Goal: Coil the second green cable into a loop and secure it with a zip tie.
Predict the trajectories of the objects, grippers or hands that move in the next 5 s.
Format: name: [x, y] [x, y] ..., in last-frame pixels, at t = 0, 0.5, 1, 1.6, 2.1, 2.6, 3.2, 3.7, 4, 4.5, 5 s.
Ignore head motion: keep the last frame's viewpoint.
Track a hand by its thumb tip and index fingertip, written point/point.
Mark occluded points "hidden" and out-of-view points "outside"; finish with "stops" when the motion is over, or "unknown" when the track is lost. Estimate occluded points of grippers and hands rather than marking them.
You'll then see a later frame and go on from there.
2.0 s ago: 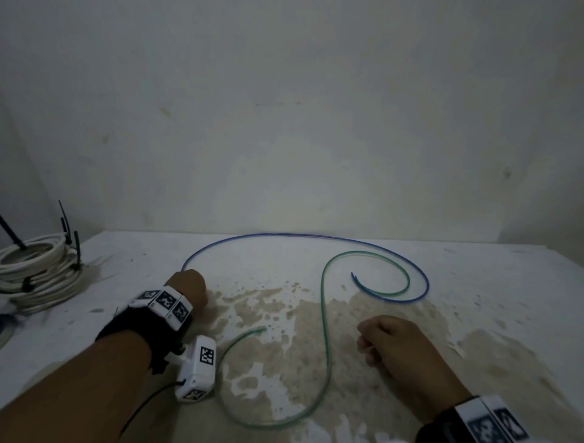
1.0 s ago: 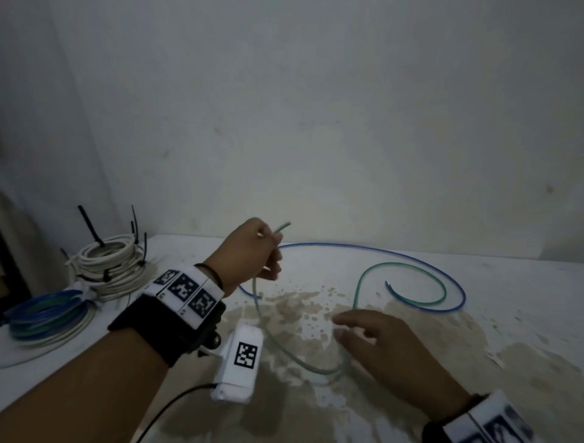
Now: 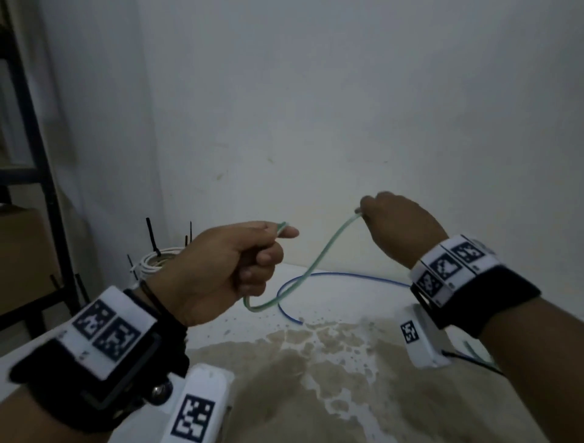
green cable: [327, 248] [261, 222] [291, 252] [282, 289] [278, 296] [284, 301] [286, 274] [286, 237] [284, 236] [295, 236] [301, 262]
left hand: [273, 235]/[294, 237] [246, 255]/[265, 259] [280, 257]/[300, 256] [281, 254]/[294, 252] [261, 242]/[277, 242] [249, 212]/[259, 228] [253, 237]/[252, 261] [299, 271]/[312, 287] [308, 273]/[313, 288] [312, 274]/[321, 283] [296, 256]/[320, 254]
right hand: [364, 211]/[367, 213] [308, 236]/[313, 239] [304, 276]/[289, 285] [290, 311]/[282, 323] [290, 322]/[282, 332] [358, 303]/[360, 323] [357, 260]/[358, 268] [349, 225]/[347, 241] [339, 225]/[339, 242] [329, 255]/[314, 260] [305, 287]/[295, 288]

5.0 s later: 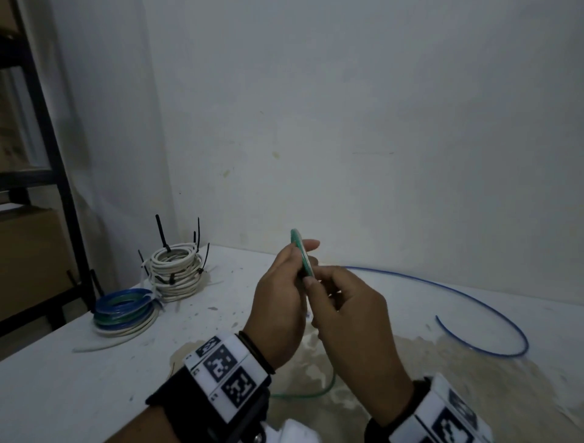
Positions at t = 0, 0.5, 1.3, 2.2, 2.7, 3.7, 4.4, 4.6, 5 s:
green cable: [302, 253] [302, 262] [325, 261] [366, 290] [358, 295] [371, 342] [459, 379] [521, 442] outside
left hand: [298, 247]/[322, 245] [282, 233]/[300, 232] [319, 246]/[340, 248] [306, 275]/[312, 269] [318, 250]/[332, 268] [368, 297]/[359, 323] [429, 328]/[451, 347] [484, 360]/[505, 387] outside
right hand: [307, 278]/[297, 279] [306, 326]/[304, 342] [320, 263]/[306, 275] [411, 277]/[394, 277] [383, 287]/[361, 294] [385, 297]/[374, 317] [481, 335]/[461, 336] [521, 369]/[509, 386] outside

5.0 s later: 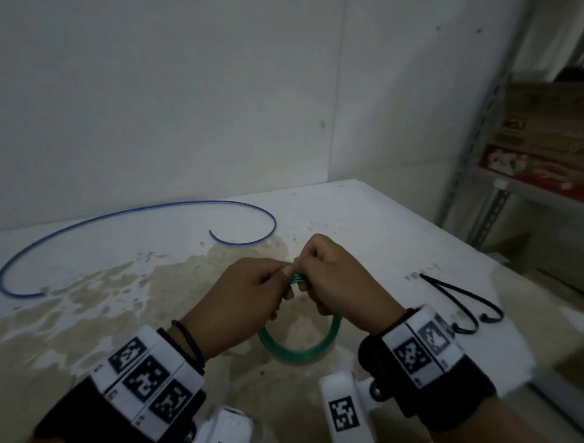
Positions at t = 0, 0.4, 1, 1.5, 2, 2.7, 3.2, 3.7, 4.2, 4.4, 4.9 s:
green cable: [299, 324] [309, 309] [305, 290] [258, 279] [224, 276] [195, 292] [198, 302] [201, 300] [201, 300] [202, 299] [204, 294]
black zip tie: [456, 302] [450, 297] [441, 290] [294, 258] [199, 268] [151, 256] [190, 273] [195, 273] [194, 275] [197, 277] [180, 258]
left hand: [287, 259]/[292, 294] [299, 259]/[313, 273] [279, 260]/[287, 264] [234, 256]/[242, 256] [202, 256]/[206, 259] [181, 256]/[167, 220] [184, 259]/[191, 232] [192, 261]/[204, 236] [192, 261]/[204, 234] [193, 261]/[206, 237] [198, 253]/[213, 253]
right hand: [298, 259]/[302, 267] [354, 259]/[359, 274] [450, 322]/[448, 314] [329, 238]/[322, 240] [226, 244]/[217, 252] [189, 254]/[186, 246] [205, 238]/[202, 225] [208, 236]/[201, 228] [209, 235]/[202, 227] [208, 240]/[199, 235] [205, 242]/[202, 242]

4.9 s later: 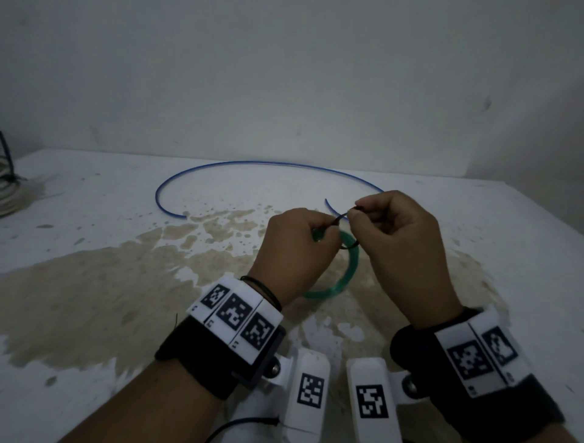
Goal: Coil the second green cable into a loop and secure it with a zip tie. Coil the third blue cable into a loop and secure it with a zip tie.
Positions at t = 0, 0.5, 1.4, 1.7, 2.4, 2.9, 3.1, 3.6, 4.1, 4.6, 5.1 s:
green cable: [330, 265] [337, 261] [333, 263] [339, 265] [319, 278] [132, 282] [1, 327] outside outside outside outside
black zip tie: [339, 222] [345, 218] [357, 215] [365, 209] [332, 183] [131, 177] outside outside outside outside outside
left hand: [336, 220]/[349, 225] [339, 220]/[352, 221] [345, 225]/[353, 218] [349, 223]/[352, 218] [318, 203]/[321, 205] [121, 214]/[130, 215] [3, 243]/outside outside outside outside outside
right hand: [352, 211]/[353, 210] [354, 210]/[356, 210] [374, 205]/[369, 206] [365, 204]/[357, 202] [326, 200]/[316, 209] [120, 209]/[121, 223] outside outside outside outside outside

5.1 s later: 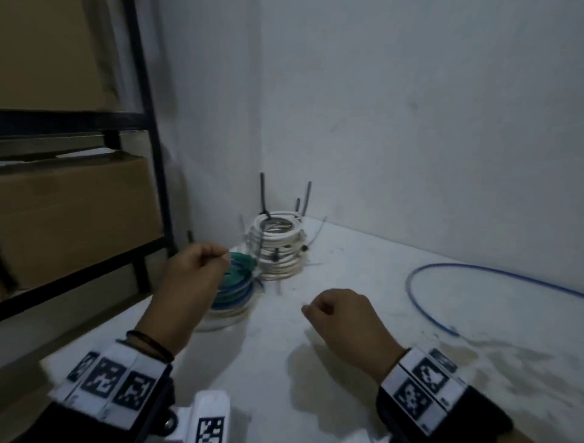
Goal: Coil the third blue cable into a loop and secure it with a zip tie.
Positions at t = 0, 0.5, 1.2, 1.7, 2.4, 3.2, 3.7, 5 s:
blue cable: [511, 274] [511, 274] outside outside outside outside outside outside
left hand: [226, 256]/[232, 257] [425, 312]/[425, 312] [450, 249]/[467, 260] outside outside outside outside outside
right hand: [304, 302]/[322, 326] [448, 332]/[457, 341] outside outside outside outside outside unknown

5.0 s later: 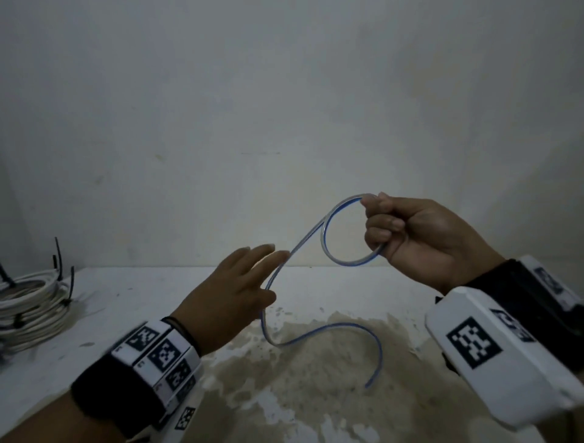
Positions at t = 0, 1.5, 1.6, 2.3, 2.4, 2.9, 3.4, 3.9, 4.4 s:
blue cable: [325, 228] [300, 295] [300, 295] [277, 293] [272, 299] [288, 301] [280, 309] [273, 313] [275, 324]
left hand: [260, 324]/[261, 313] [287, 301]/[284, 297] [287, 297]/[289, 300] [277, 290]/[280, 290] [274, 289]/[276, 290] [282, 309]/[283, 309] [283, 315]/[282, 319] [281, 295]/[277, 303] [275, 273]/[283, 266]
right hand: [378, 197]/[370, 197] [319, 269]/[315, 265] [314, 269]/[303, 271] [279, 287]/[259, 286] [276, 287]/[255, 291] [285, 279]/[267, 290] [279, 292]/[259, 299] [280, 299]/[268, 308] [273, 287]/[270, 291]

